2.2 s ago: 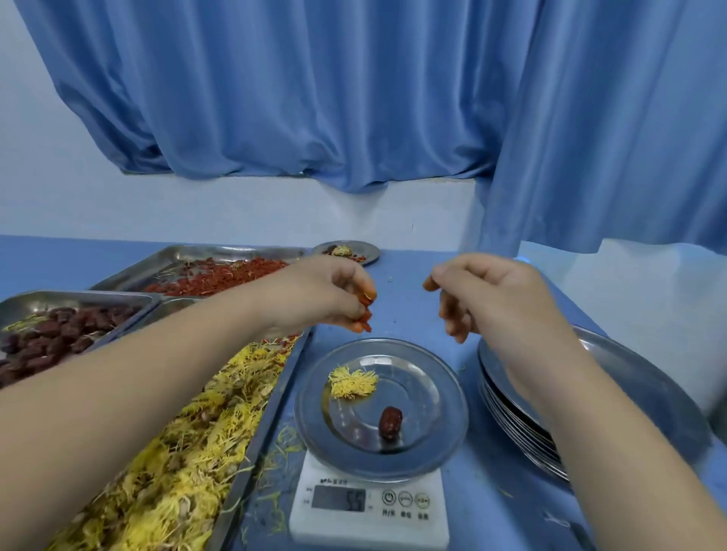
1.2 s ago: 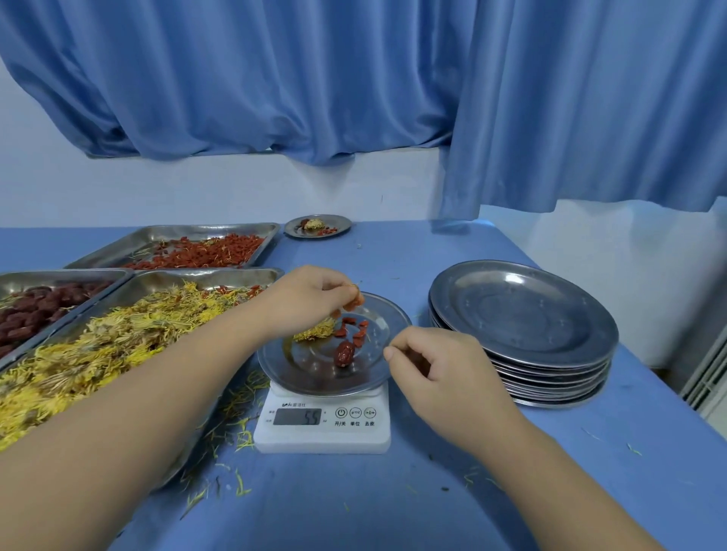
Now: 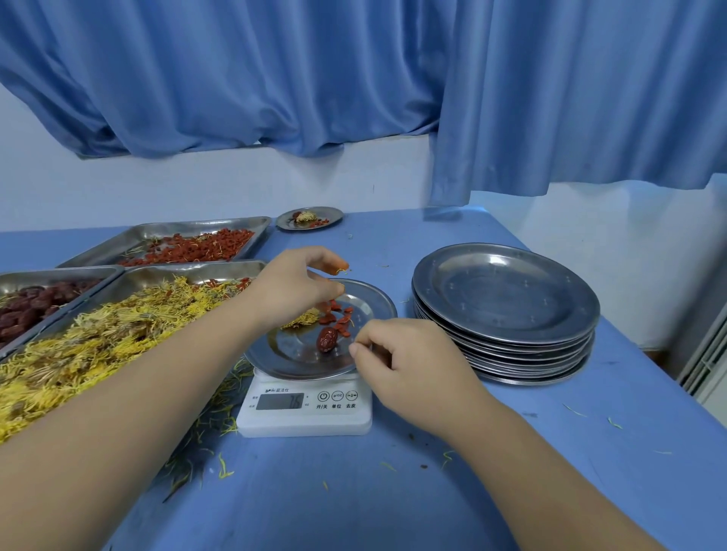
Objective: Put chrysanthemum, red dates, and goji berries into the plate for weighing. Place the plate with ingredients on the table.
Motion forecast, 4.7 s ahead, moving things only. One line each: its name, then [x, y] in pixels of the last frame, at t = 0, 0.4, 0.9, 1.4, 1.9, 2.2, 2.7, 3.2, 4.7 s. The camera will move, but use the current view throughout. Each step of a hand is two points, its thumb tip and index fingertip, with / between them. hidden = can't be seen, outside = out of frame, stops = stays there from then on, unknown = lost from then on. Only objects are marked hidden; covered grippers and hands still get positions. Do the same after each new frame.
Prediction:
round steel plate: [320, 328] [320, 328] [320, 328] [317, 324] [298, 223] [290, 227] [292, 245] [285, 244] [284, 247]
pinch of red goji berries: [337, 316] [337, 316] [337, 316] [333, 312] [312, 221] [303, 227] [305, 246] [294, 245] [296, 248]
left hand: [343, 287]/[349, 269] [326, 276]/[332, 266] [215, 268]/[224, 266] [180, 268]/[203, 271] [146, 274]/[190, 259] [135, 278]/[179, 258] [134, 275]/[170, 254] [133, 273]/[165, 250] [202, 273]/[243, 267]
right hand: [350, 343]/[359, 360] [354, 341]/[362, 359] [378, 333]/[389, 344] [375, 335]/[383, 332] [340, 239]/[344, 235] [323, 238]/[319, 230] [313, 252]/[310, 243] [291, 257]/[294, 249] [451, 322]/[445, 324]

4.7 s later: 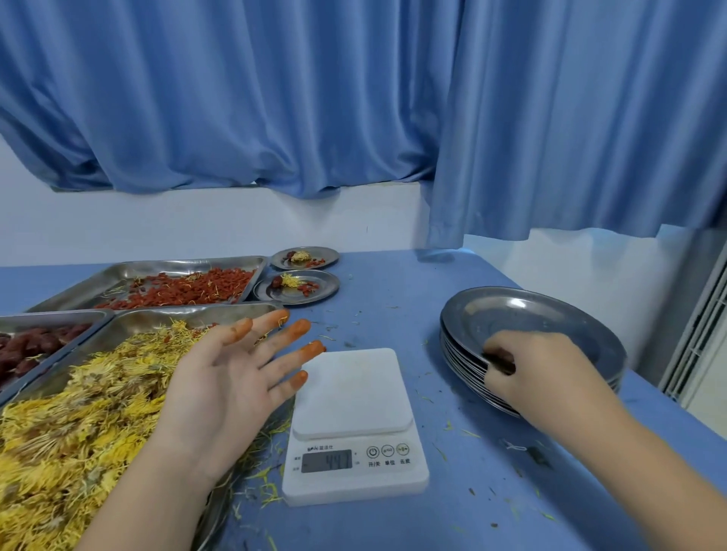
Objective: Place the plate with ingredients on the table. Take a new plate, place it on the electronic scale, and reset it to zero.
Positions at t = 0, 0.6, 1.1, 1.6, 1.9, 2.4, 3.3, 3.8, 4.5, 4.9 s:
round steel plate: [533, 333] [528, 329] [526, 333] [424, 323] [364, 369] [358, 369] stops
left hand: [253, 322]/[288, 314] [241, 316]/[286, 313] [240, 321]/[279, 311] [220, 322]/[255, 318] [198, 320]/[229, 316] [203, 322]/[233, 316] [212, 323]/[238, 321] [221, 325]/[249, 324] [112, 312]/[151, 302] [113, 292]/[140, 300]
right hand: [494, 366]/[487, 368] [502, 354]/[501, 360] [490, 362]/[494, 361] [463, 353]/[465, 373] [416, 407]/[409, 422] [377, 416]/[392, 422] [395, 503]/[395, 447] [403, 463]/[406, 447] [406, 453]/[437, 467] [344, 425]/[399, 462]

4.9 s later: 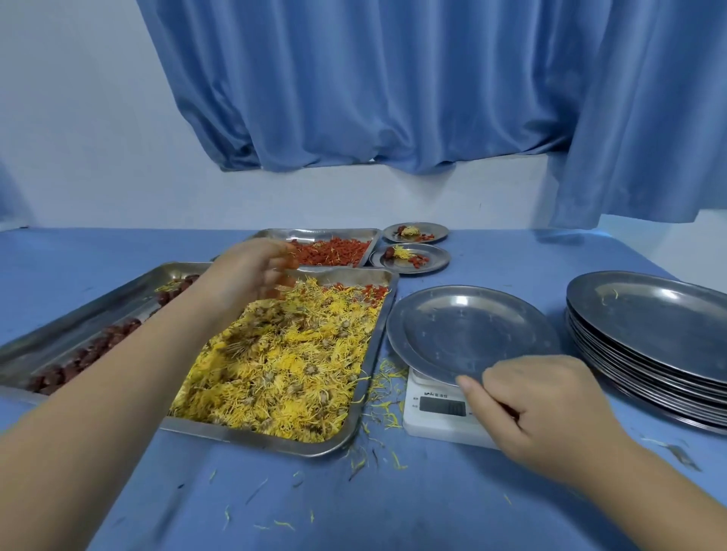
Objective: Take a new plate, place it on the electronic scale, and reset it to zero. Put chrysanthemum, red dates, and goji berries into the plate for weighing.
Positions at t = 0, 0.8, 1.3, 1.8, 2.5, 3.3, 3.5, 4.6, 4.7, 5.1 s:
yellow dried chrysanthemum: hidden hidden hidden [297, 316] [316, 303] [466, 328] stops
left hand: [283, 245]/[298, 253] [296, 319]/[306, 305] [299, 272]/[282, 289] [302, 325]/[316, 310] [323, 294]/[326, 298] [479, 326]/[477, 308] [473, 313]/[476, 311] [188, 298]/[204, 295] [189, 303]/[208, 297] [186, 310]/[202, 313]
right hand: [469, 370]/[520, 414] [489, 386]/[547, 419] [493, 386]/[553, 415] [493, 388]/[553, 415] [496, 386]/[560, 412] [502, 378]/[562, 405] [500, 380]/[562, 410] [356, 369]/[362, 378] [354, 367]/[361, 377] [358, 366]/[366, 386]

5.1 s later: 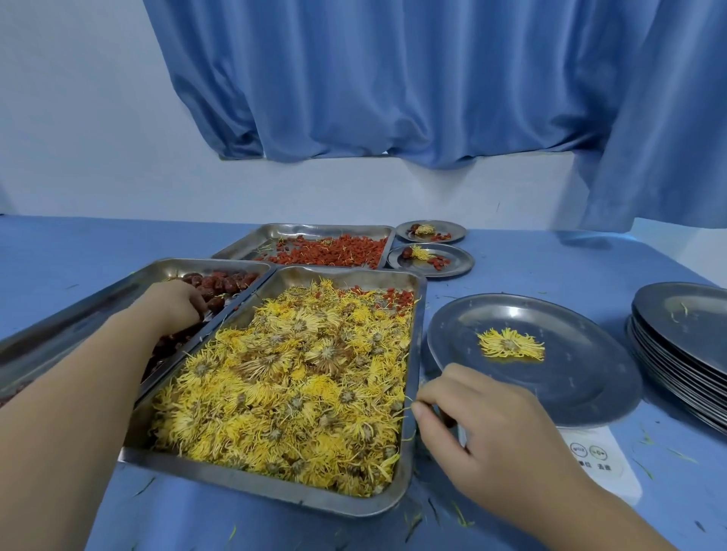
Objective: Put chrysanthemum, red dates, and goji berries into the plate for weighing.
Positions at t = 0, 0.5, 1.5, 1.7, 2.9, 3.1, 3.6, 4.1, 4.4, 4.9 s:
dried red date: [202, 309] [317, 279] [491, 384] stops
left hand: [187, 315]/[204, 318] [323, 284]/[333, 275] [381, 267]/[388, 268] [330, 244]/[333, 236] [358, 249]/[367, 250] [354, 260]/[363, 263] [361, 252]/[368, 257] [359, 265]/[367, 271] [354, 267]/[369, 273] [360, 255]/[365, 253]
right hand: [419, 400]/[425, 424] [500, 340]/[503, 374] [498, 241]/[506, 281] [495, 231]/[516, 266] [510, 249]/[530, 274] [508, 253]/[531, 275] [505, 255]/[528, 277] [503, 256]/[528, 278] [505, 255]/[537, 277] [507, 252]/[541, 274]

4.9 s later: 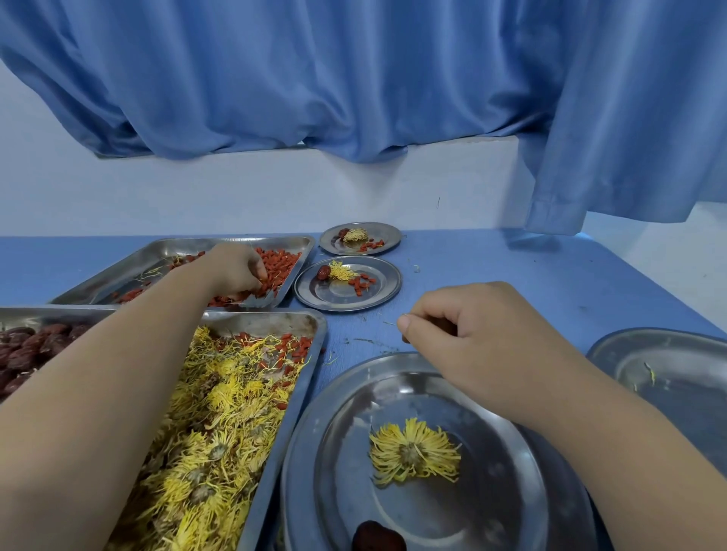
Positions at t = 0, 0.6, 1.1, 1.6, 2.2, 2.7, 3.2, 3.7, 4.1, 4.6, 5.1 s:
dried red date: [378, 537] [378, 537] [378, 537] [378, 537] [378, 537] [378, 537] [378, 537] [378, 537] [378, 537] [378, 537] [378, 514]
pinch of red goji berries: [257, 279] [251, 282] [286, 283] [446, 483] outside outside outside outside outside outside [442, 549]
left hand: [254, 285]/[260, 283] [244, 285]/[250, 280] [280, 282]/[291, 274] [428, 449]/[476, 464] [463, 478]/[499, 465] [456, 501]/[485, 469] [419, 473]/[447, 443] [439, 499]/[462, 453] [440, 495]/[487, 461] [378, 433]/[425, 429] [223, 375]/[290, 392]
right hand: [401, 313]/[447, 352] [404, 313]/[430, 346] [411, 285]/[430, 323] [492, 343]/[515, 392] outside outside outside outside outside [562, 540]/outside [561, 526]/[584, 544]

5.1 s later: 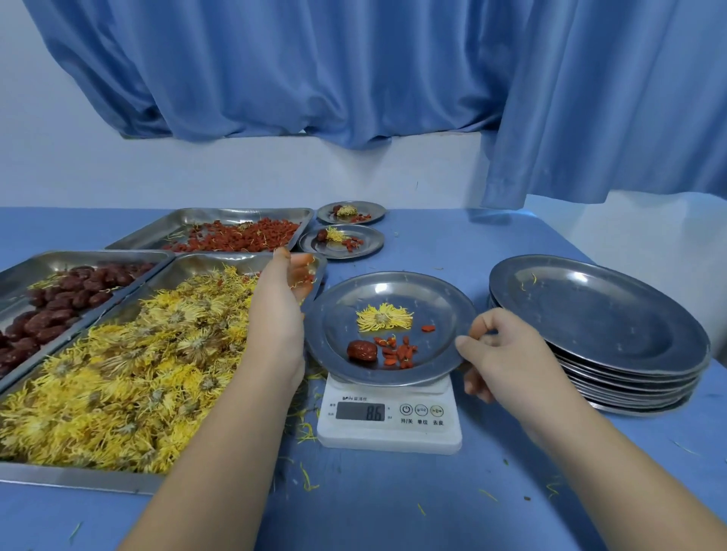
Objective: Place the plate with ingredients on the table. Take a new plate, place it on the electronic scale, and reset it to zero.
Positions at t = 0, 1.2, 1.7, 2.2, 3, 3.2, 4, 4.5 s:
round steel plate: [392, 328] [413, 216] [411, 213] [409, 211] [420, 215] stops
round steel plate: [599, 315] [599, 315] [599, 315] [599, 315] [599, 315] [599, 315] [593, 310] [504, 291]
yellow dried chrysanthemum: [384, 318] [410, 218] [412, 215] [413, 213] [424, 217] stops
dried red date: [362, 351] [386, 219] [395, 215] [401, 212] [408, 215] stops
pinch of red goji berries: [398, 352] [401, 225] [403, 221] [404, 218] [412, 221] stops
left hand: [280, 247]/[317, 255] [275, 172]/[297, 166] [260, 182]/[293, 174] [273, 186]/[301, 180] [333, 185]/[349, 179] [344, 229]/[363, 222] [341, 286]/[365, 278] [275, 284]/[295, 272]
right hand: [462, 339]/[471, 342] [435, 235]/[438, 218] unknown

